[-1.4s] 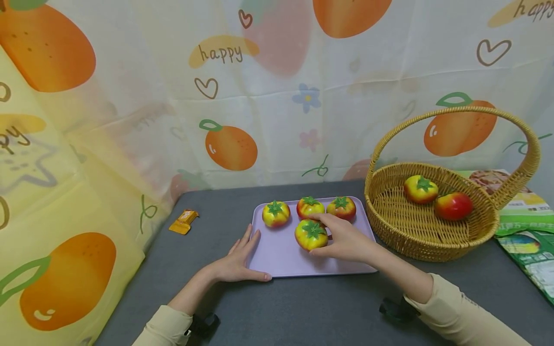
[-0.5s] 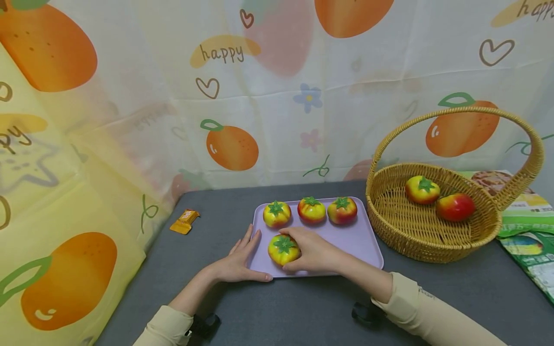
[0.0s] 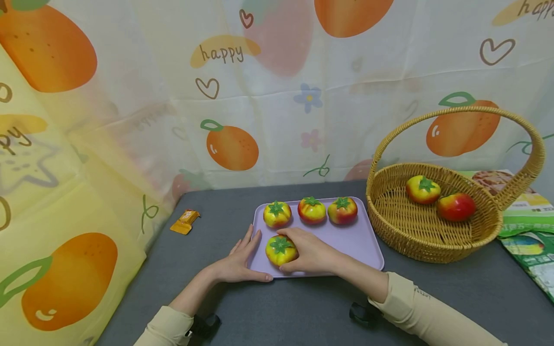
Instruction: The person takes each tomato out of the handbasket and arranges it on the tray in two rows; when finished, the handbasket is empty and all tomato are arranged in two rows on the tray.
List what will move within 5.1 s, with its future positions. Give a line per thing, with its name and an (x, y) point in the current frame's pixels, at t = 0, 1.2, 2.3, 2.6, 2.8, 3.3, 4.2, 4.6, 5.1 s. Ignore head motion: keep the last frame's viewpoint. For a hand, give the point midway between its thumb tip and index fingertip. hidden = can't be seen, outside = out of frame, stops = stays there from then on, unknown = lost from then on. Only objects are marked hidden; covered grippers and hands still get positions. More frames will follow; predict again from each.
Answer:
yellow-red tomato: (456, 208) (456, 208) (456, 208) (456, 208) (456, 208) (456, 205) (452, 204) (445, 206) (422, 206)
right hand: (273, 249) (320, 224) (399, 195) (414, 193) (424, 191) (436, 198) (440, 202) (429, 201) (407, 201)

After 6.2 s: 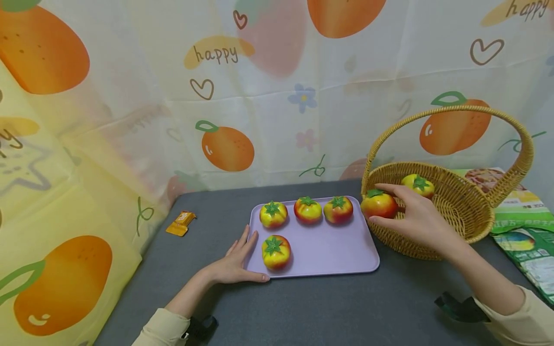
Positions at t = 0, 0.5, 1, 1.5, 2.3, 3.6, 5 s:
yellow-red tomato: (379, 207) (361, 215) (343, 226) (327, 236) (313, 247) (314, 249) (317, 251)
right hand: (366, 202) (350, 211) (332, 224) (316, 233) (301, 243) (301, 248) (341, 216)

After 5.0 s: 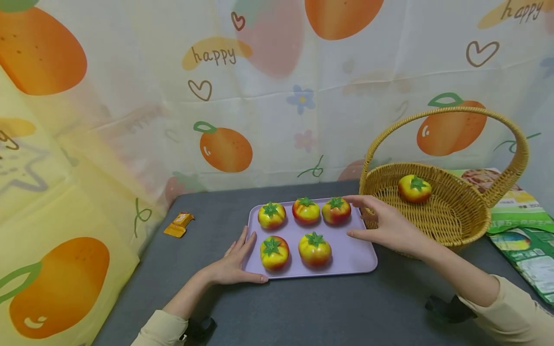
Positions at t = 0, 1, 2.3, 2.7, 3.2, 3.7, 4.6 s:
right hand: (339, 216) (393, 166) (405, 177) (402, 183) (403, 185) (401, 182) (396, 178)

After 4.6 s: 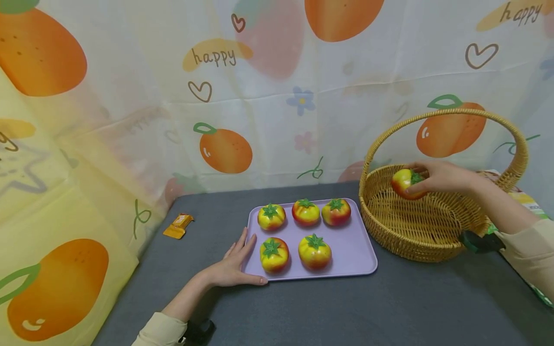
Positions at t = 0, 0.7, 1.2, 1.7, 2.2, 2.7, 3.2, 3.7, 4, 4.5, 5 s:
yellow-red tomato: (409, 184) (399, 195) (388, 207) (368, 225) (358, 237) (355, 247) stops
right hand: (396, 179) (388, 192) (376, 204) (355, 223) (345, 236) (342, 246) (341, 247) (340, 248) (340, 249) (341, 248) (346, 247)

